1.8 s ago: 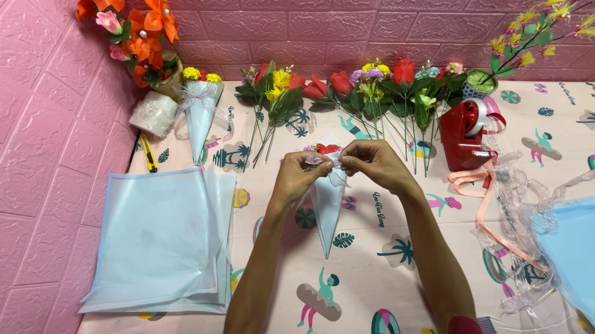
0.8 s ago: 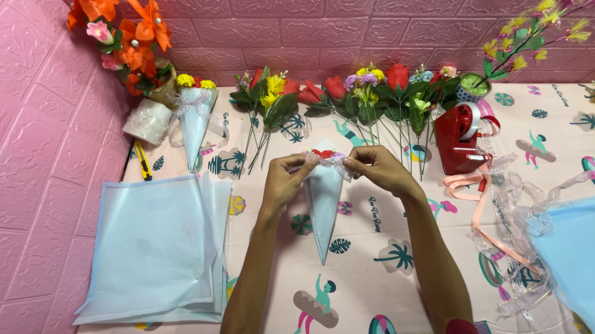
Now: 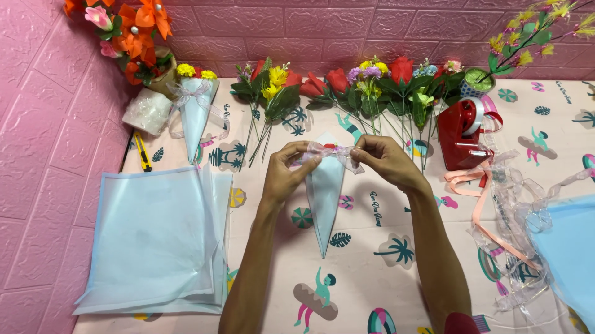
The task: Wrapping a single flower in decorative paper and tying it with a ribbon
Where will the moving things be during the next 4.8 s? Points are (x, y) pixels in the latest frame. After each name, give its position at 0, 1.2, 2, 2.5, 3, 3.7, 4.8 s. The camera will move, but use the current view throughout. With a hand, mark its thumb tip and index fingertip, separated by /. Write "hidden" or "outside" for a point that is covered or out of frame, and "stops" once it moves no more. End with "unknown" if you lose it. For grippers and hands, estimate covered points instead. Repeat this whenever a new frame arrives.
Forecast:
sheer pale pink ribbon bow: (333, 152) (335, 184) (322, 183) (323, 186) (324, 182) (329, 182) (320, 182)
left hand: (322, 160)/(319, 151) (329, 188)/(334, 192) (323, 179)/(318, 173) (317, 178)/(313, 176) (323, 184)/(320, 177) (322, 187)/(325, 186) (315, 184)/(312, 177)
right hand: (351, 152)/(352, 161) (335, 170)/(332, 175) (325, 190)/(330, 158) (323, 204)/(325, 172) (322, 182)/(323, 180) (332, 181)/(333, 168) (330, 180)/(332, 167)

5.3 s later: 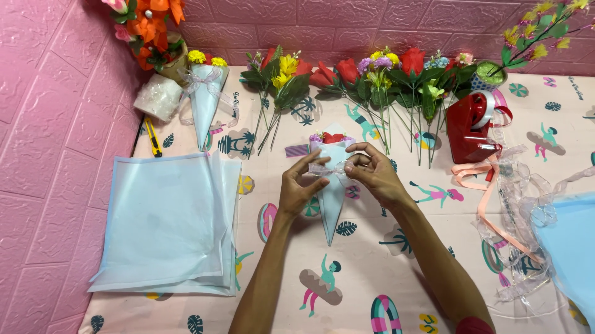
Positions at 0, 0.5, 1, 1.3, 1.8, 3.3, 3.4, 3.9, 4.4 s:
sheer pale pink ribbon bow: (333, 173) (332, 177) (334, 177) (334, 174) (322, 166) (327, 171) (326, 170) (328, 172) (332, 174)
left hand: (333, 182)/(321, 149) (331, 173)/(323, 164) (335, 175)/(326, 164) (338, 186)/(332, 163) (315, 165)/(315, 161) (318, 170)/(318, 166) (318, 170)/(319, 166) (322, 172)/(320, 167) (326, 174)/(324, 169)
right hand: (344, 171)/(347, 150) (338, 192)/(334, 164) (340, 176)/(341, 155) (345, 169)/(343, 165) (355, 205)/(339, 182) (564, 152)/(564, 154) (544, 134)/(553, 131) (373, 178)/(362, 172) (352, 157)/(349, 150)

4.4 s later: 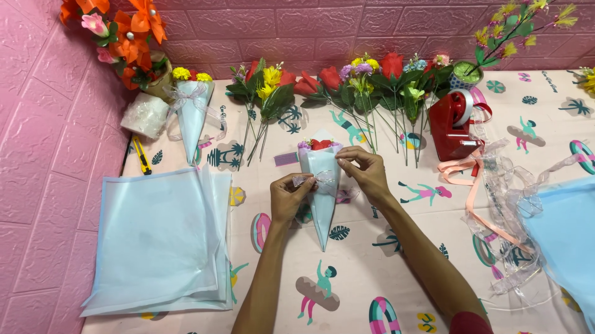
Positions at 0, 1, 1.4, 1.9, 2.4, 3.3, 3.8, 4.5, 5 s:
left hand: (314, 179)/(312, 175) (316, 177)/(314, 174) (316, 176)/(314, 173) (313, 176)/(311, 172) (317, 176)/(316, 171) (313, 176)/(313, 170) (316, 175)/(315, 169) (311, 172)/(300, 157) (323, 170)/(314, 153)
right hand: (337, 161)/(335, 154) (329, 165)/(329, 163) (315, 176)/(315, 177) (314, 176)/(314, 179) (315, 177)/(317, 179) (316, 179)/(319, 182) (315, 177)/(319, 185) (312, 181)/(312, 180) (352, 164)/(355, 154)

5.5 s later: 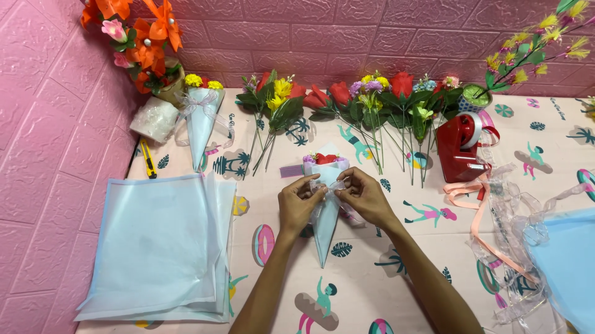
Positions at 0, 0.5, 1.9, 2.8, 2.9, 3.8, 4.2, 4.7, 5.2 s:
left hand: (326, 191)/(320, 175) (326, 186)/(322, 168) (328, 188)/(324, 170) (332, 195)/(328, 172) (331, 193)/(332, 183) (325, 189)/(325, 180) (327, 191)/(327, 184) (329, 196)/(326, 180) (326, 201)/(322, 182)
right hand: (338, 194)/(337, 179) (334, 188)/(337, 180) (335, 195)/(329, 189) (332, 188)/(333, 188) (333, 187)/(334, 188) (335, 187)/(335, 188) (331, 194)/(339, 175) (329, 195)/(340, 178) (326, 198)/(339, 177)

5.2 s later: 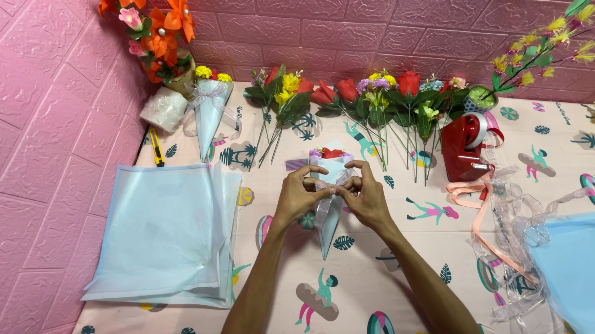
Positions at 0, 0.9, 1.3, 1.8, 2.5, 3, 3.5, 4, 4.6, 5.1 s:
sheer pale pink ribbon bow: (335, 187) (333, 184) (330, 177) (328, 175) (331, 177) (327, 177) (326, 178) (332, 177) stops
left hand: (332, 193)/(328, 175) (331, 184)/(329, 177) (331, 177)/(327, 173) (327, 176)/(323, 171) (324, 184)/(309, 156) (321, 193)/(319, 176) (317, 177)/(319, 173) (314, 191)/(313, 176) (330, 229)/(338, 223) (312, 200)/(310, 201)
right hand: (332, 190)/(345, 170) (335, 188)/(338, 180) (336, 177)/(333, 173) (335, 177)/(330, 174) (344, 196)/(335, 192) (337, 188)/(329, 181) (337, 190)/(331, 182) (349, 180)/(348, 168) (336, 217)/(324, 209) (342, 263)/(323, 257)

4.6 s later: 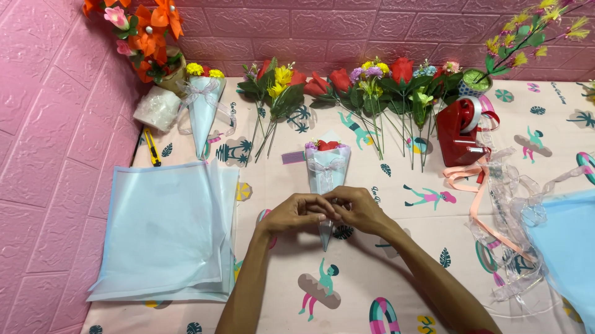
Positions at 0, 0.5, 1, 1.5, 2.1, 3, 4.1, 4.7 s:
light blue paper cone bouquet with red and purple flowers: (327, 180) (327, 180) (326, 182) (334, 145) (337, 152) (320, 136) stops
sheer pale pink ribbon bow: (327, 167) (327, 167) (325, 168) (338, 138) (338, 140) (324, 129) (332, 131) (326, 130)
left hand: (328, 218)/(335, 212) (309, 191)/(307, 192) (311, 198)/(308, 197) (322, 204)/(315, 184) (328, 213)/(328, 213) (319, 198)/(320, 196) stops
right hand: (333, 206)/(321, 199) (341, 250)/(322, 245) (323, 159)/(326, 154) (343, 126)/(347, 124) (339, 126)/(343, 124) (325, 162)/(318, 141) (321, 188)/(315, 191) (360, 153)/(357, 150)

